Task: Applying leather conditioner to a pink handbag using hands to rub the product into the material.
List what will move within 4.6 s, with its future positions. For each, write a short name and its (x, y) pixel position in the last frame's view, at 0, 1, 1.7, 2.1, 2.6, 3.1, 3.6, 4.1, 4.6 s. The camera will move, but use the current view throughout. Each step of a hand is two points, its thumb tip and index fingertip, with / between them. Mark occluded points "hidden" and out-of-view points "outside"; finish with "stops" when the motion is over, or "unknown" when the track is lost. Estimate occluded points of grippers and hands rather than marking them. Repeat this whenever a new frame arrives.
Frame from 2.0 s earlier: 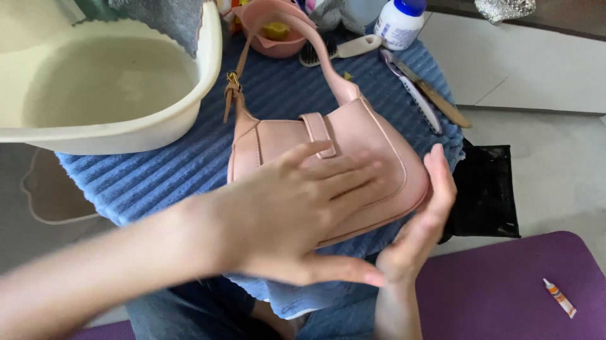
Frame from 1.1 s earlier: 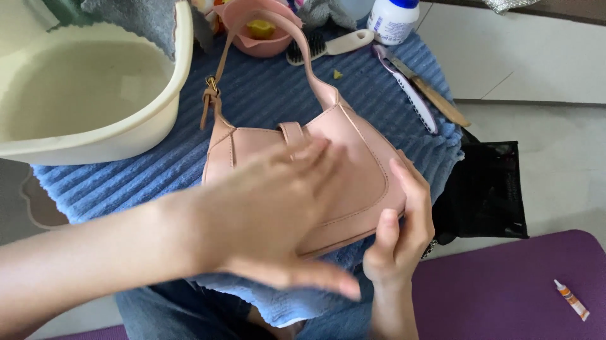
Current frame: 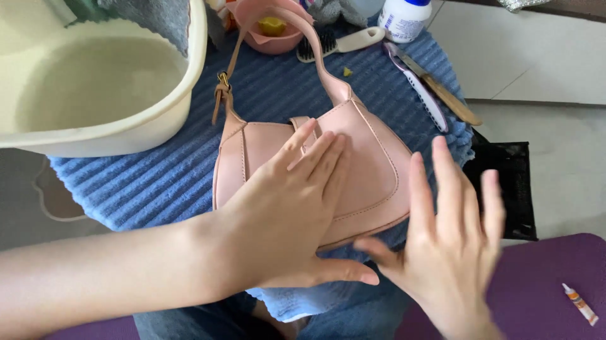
pink leather handbag: (317, 177) (317, 191) (309, 188) (307, 184) (308, 187) (313, 186) (309, 184) (311, 172) (314, 172)
left hand: (369, 278)/(342, 151) (317, 285)/(352, 213) (313, 249)/(265, 141) (347, 332)/(340, 203) (308, 270)/(271, 159) (292, 273)/(279, 234) (289, 274)/(280, 233) (298, 221)/(295, 136) (329, 91)/(332, 113)
right hand: (357, 234)/(419, 160) (426, 266)/(361, 185) (408, 309)/(336, 217) (328, 219)/(319, 139) (332, 220)/(319, 146) (324, 148)/(297, 144) (306, 153)/(304, 120) (324, 97)/(325, 56) (350, 101)/(344, 81)

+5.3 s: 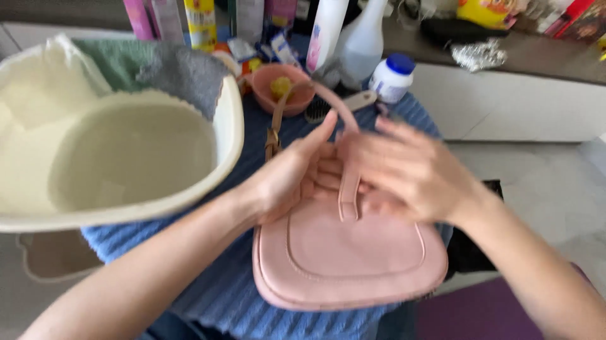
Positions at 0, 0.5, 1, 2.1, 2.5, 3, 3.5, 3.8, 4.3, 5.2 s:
pink leather handbag: (350, 234) (352, 234) (345, 231) (348, 226) (352, 232) (341, 229) (345, 241) (355, 249) (354, 245) (353, 260)
left hand: (328, 116)/(367, 165) (339, 129)/(371, 165) (353, 173)/(361, 154) (351, 151)/(357, 162) (355, 169)/(351, 157) (352, 206)/(340, 184) (333, 269)/(324, 193) (337, 334)/(338, 246) (297, 334)/(287, 253) (304, 256)/(282, 169)
right hand: (365, 206)/(344, 162) (361, 189)/(348, 152) (365, 256)/(332, 224) (317, 315)/(291, 232) outside/(309, 255) (368, 244)/(374, 191) (384, 211)/(370, 170) outside/(376, 248) (414, 325)/(385, 255) (416, 252)/(428, 180)

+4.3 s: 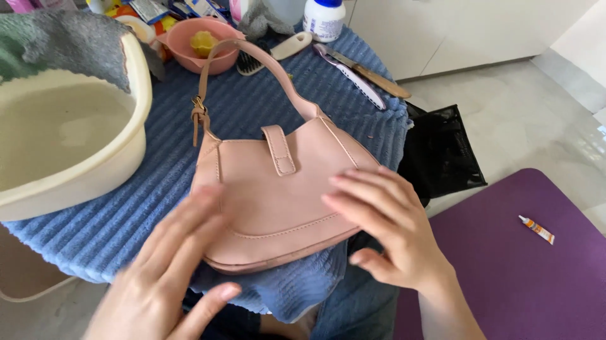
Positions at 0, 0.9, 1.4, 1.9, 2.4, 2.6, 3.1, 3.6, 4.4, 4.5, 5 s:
pink leather handbag: (289, 191) (285, 204) (282, 175) (290, 172) (305, 168) (309, 168) (302, 191) (303, 195) (288, 181) (285, 184) (278, 193)
left hand: (244, 289)/(221, 213) (228, 210)/(176, 119) (206, 121)/(108, 55) (254, 195)/(186, 162) (251, 217)/(192, 188) (258, 206)/(206, 142) (247, 195)/(203, 136) (259, 212)/(207, 159) (234, 202)/(195, 171) (239, 208)/(190, 166) (250, 214)/(200, 163)
right hand: (351, 255)/(325, 196) (353, 185)/(358, 110) (372, 133)/(370, 99) (329, 169)/(363, 112) (333, 200)/(347, 166) (332, 201)/(345, 168) (336, 196)/(350, 148) (367, 182)/(397, 152) (247, 308)/(248, 246) (275, 266)/(276, 231) (250, 199)/(275, 190)

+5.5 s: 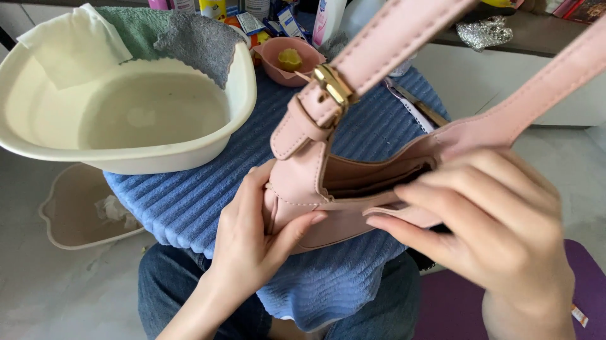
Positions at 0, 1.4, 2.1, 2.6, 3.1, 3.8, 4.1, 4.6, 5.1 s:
pink leather handbag: (355, 198) (393, 123) (375, 131) (386, 129) (386, 127) (386, 132) (383, 132) (381, 138) (377, 145)
left hand: (318, 218)/(283, 162) (379, 140)/(336, 71) (370, 116)/(319, 70) (363, 114)/(317, 67) (367, 119)/(318, 73) (367, 119)/(315, 75) (365, 117)/(316, 76) (357, 123)/(320, 78) (329, 65)/(358, 96)
right hand: (380, 209)/(403, 196) (423, 160)/(396, 144) (382, 147)/(375, 128) (410, 147)/(382, 133) (386, 144)/(395, 143) (455, 148)/(448, 134) (415, 122)/(431, 126) (442, 135)/(445, 135) (428, 126)/(442, 87)

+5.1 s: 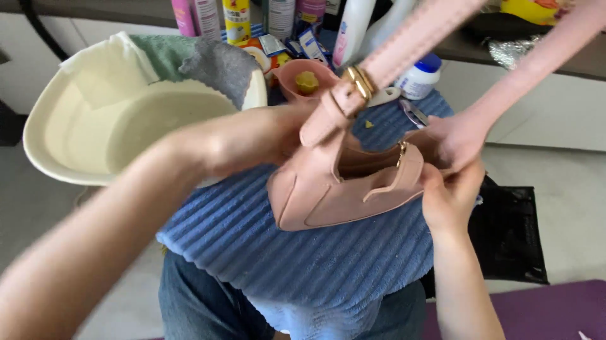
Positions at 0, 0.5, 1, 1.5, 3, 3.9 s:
left hand: (315, 111)/(348, 133) (387, 148)/(391, 132) (377, 153)/(375, 141) (374, 180)/(382, 151) (338, 10)/(363, 69) (354, 148)/(319, 136)
right hand: (419, 163)/(437, 124) (393, 165)/(429, 126) (393, 174)/(436, 133) (390, 175)/(419, 139) (388, 183)/(417, 147) (391, 178)/(421, 140)

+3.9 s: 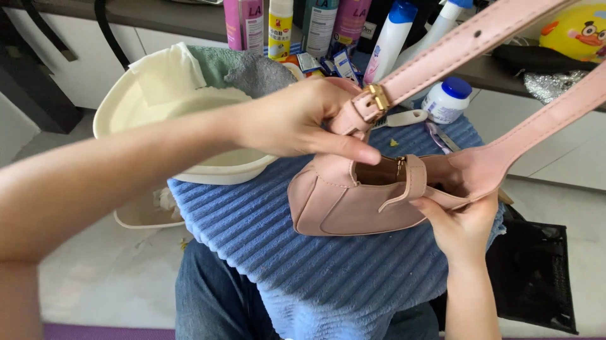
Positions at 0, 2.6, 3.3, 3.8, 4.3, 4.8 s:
pink leather handbag: (379, 194) (377, 181) (377, 196) (380, 200) (378, 191) (381, 196)
left hand: (368, 163)/(337, 150) (390, 74)/(407, 32) outside outside/(498, 22) outside (408, 70)/outside

